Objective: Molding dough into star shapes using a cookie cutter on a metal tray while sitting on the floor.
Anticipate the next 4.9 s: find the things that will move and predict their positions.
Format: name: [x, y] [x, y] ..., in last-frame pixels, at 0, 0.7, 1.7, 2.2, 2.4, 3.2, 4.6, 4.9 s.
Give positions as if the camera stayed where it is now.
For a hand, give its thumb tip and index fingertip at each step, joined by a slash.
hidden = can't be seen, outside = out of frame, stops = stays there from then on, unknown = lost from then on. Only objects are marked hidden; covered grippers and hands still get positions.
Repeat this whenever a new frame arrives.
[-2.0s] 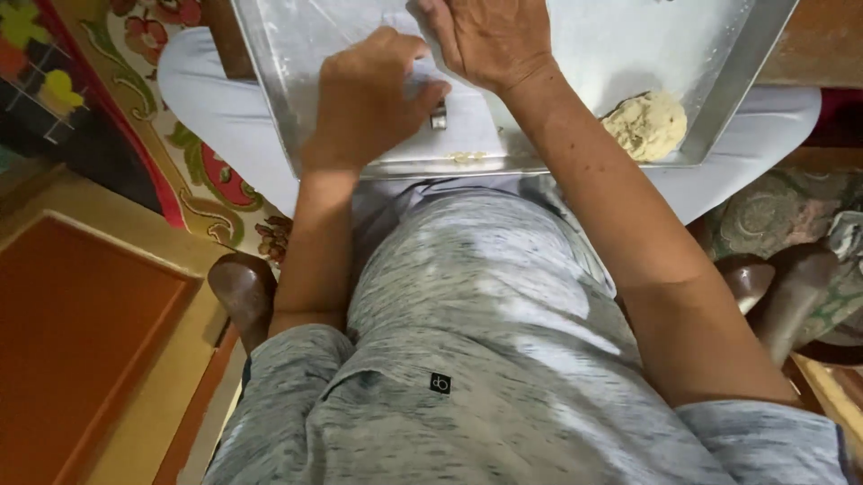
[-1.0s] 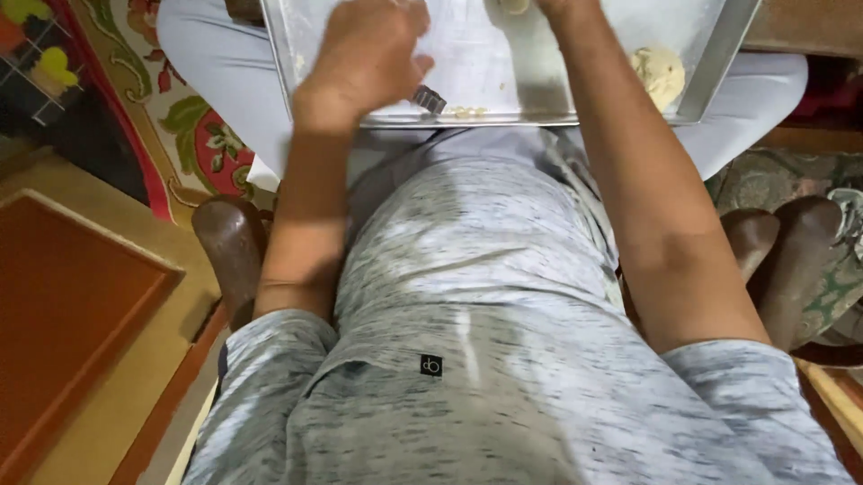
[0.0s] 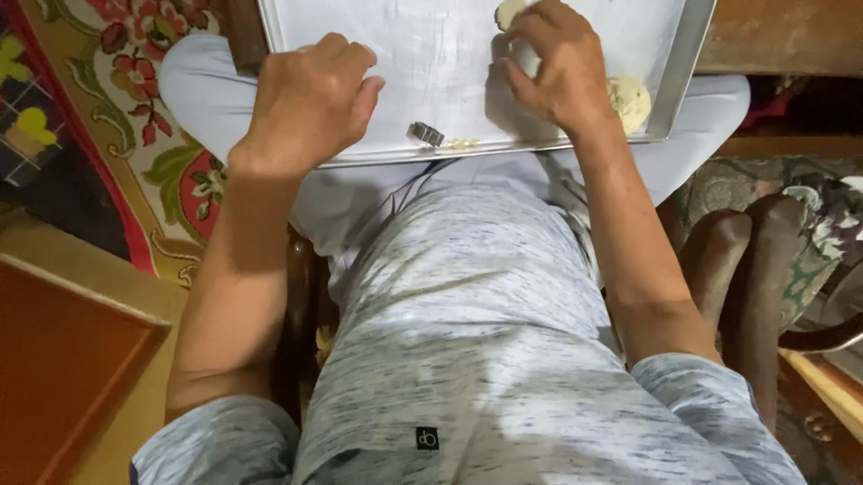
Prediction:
gray rolling pin: outside outside outside outside outside [572, 25] [526, 34] [607, 27]
small flat dough piece: [508, 13] hidden hidden [527, 32] stops
left hand: [371, 79]/[365, 65] [374, 75]/[363, 24] [374, 86]/[361, 28] [367, 87]/[356, 42] [368, 85]/[355, 44] [367, 89]/[360, 52] stops
right hand: [508, 64]/[509, 38] outside [418, 52]/outside unknown

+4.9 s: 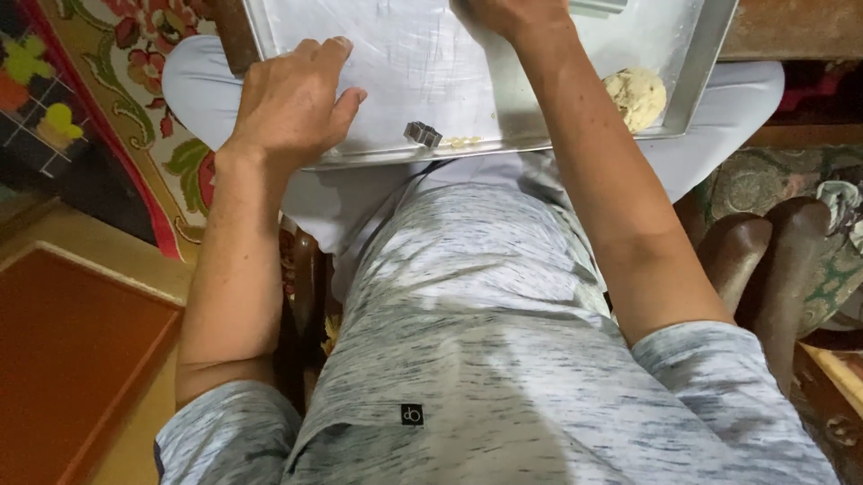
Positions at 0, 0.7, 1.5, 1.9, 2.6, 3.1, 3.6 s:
gray rolling pin: [593, 3] [494, 57] [475, 73] [481, 60] [483, 36] [485, 18] [482, 25]
small flat dough piece: [510, 14] [510, 14] [510, 14] [510, 14] hidden hidden [482, 76]
left hand: [350, 90]/[339, 46] [348, 90]/[335, 48] [346, 94]/[333, 57] [346, 94]/[334, 55] [345, 94]/[333, 54] [342, 69]/[341, 31] [469, 76]/[473, 73]
right hand: [476, 1]/[479, 2] [548, 25]/outside [540, 9]/[547, 8] [499, 64]/[496, 52] unknown

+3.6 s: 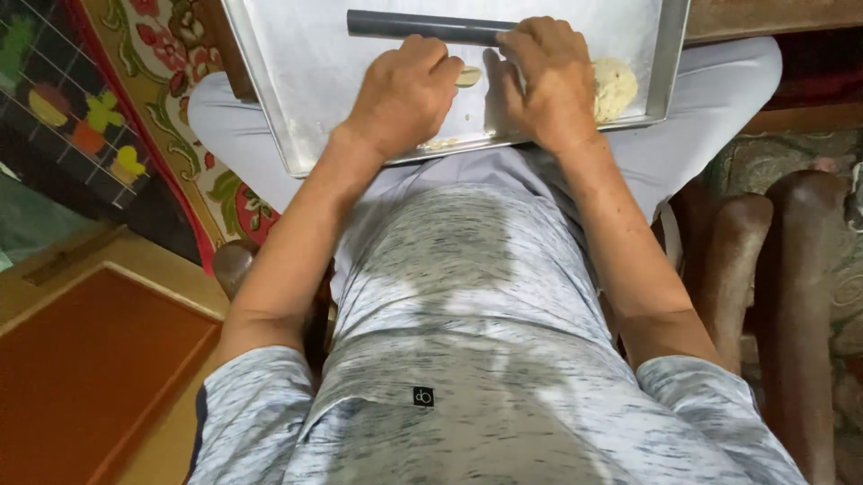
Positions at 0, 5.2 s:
gray rolling pin: [458, 30] [467, 76]
small flat dough piece: [467, 77] [486, 21]
left hand: [447, 75]/[449, 71] [462, 23]/[478, 12]
right hand: [507, 65]/[500, 37] [499, 76]/[498, 58]

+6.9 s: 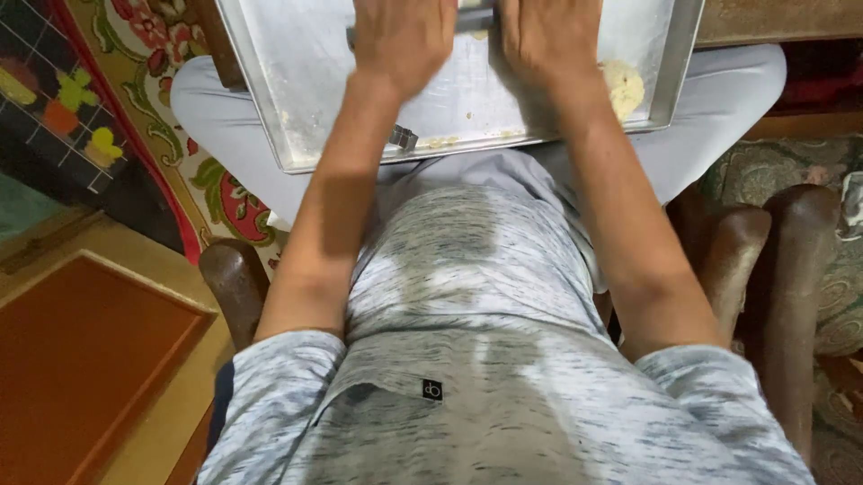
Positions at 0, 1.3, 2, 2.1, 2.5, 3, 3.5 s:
metal star cookie cutter: [402, 137] [409, 137] [478, 21] stops

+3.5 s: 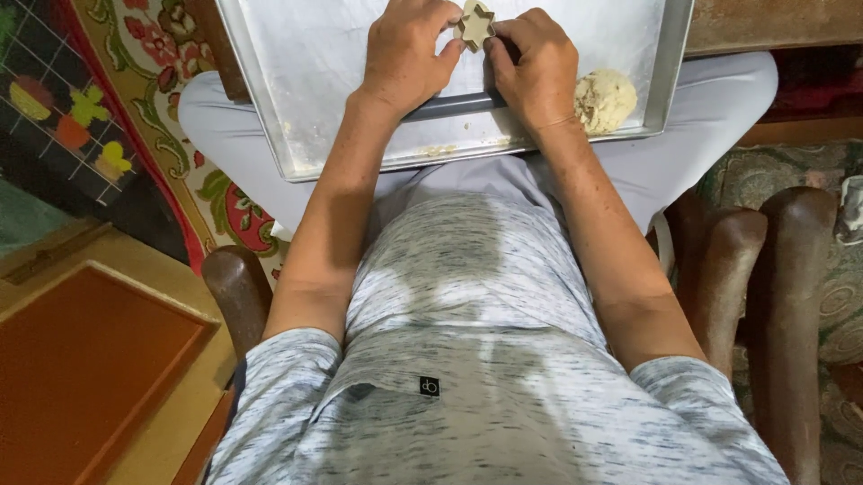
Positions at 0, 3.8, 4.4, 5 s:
gray rolling pin: [467, 102] [480, 46] [451, 89] [441, 155]
metal star cookie cutter: [475, 26] hidden [476, 46] [474, 40]
small flat dough piece: [475, 26] [469, 56] [469, 56] [469, 43]
left hand: [455, 43]/[453, 24] [445, 9]/[447, 8] [415, 39]/[407, 49] [428, 43]/[435, 34]
right hand: [493, 42]/[495, 33] [467, 85]/[508, 24] [486, 73]/[503, 24] [475, 67]/[486, 25]

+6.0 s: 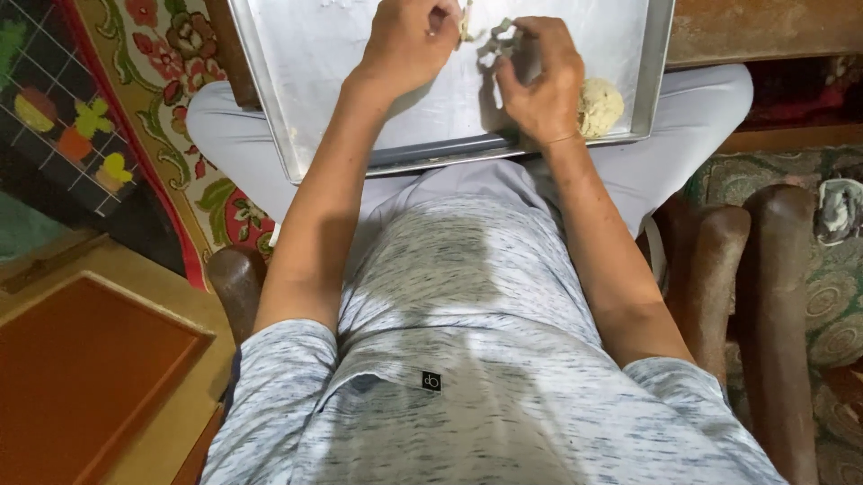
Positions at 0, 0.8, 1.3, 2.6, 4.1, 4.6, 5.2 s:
small flat dough piece: [464, 24] [473, 81] [464, 93] [461, 75] outside outside hidden
thin dough scrap strip: hidden hidden hidden [450, 43] [445, 84] stops
left hand: [450, 25]/[455, 23] [433, 75]/[439, 67] [448, 100]/[451, 75] [450, 88]/[452, 74] outside outside outside
right hand: [506, 60]/[515, 22] [482, 84]/[480, 73] [481, 88]/[470, 73] [489, 80]/[486, 49] [648, 30]/[652, 14] [645, 29]/[648, 15] [649, 27]/[655, 11]

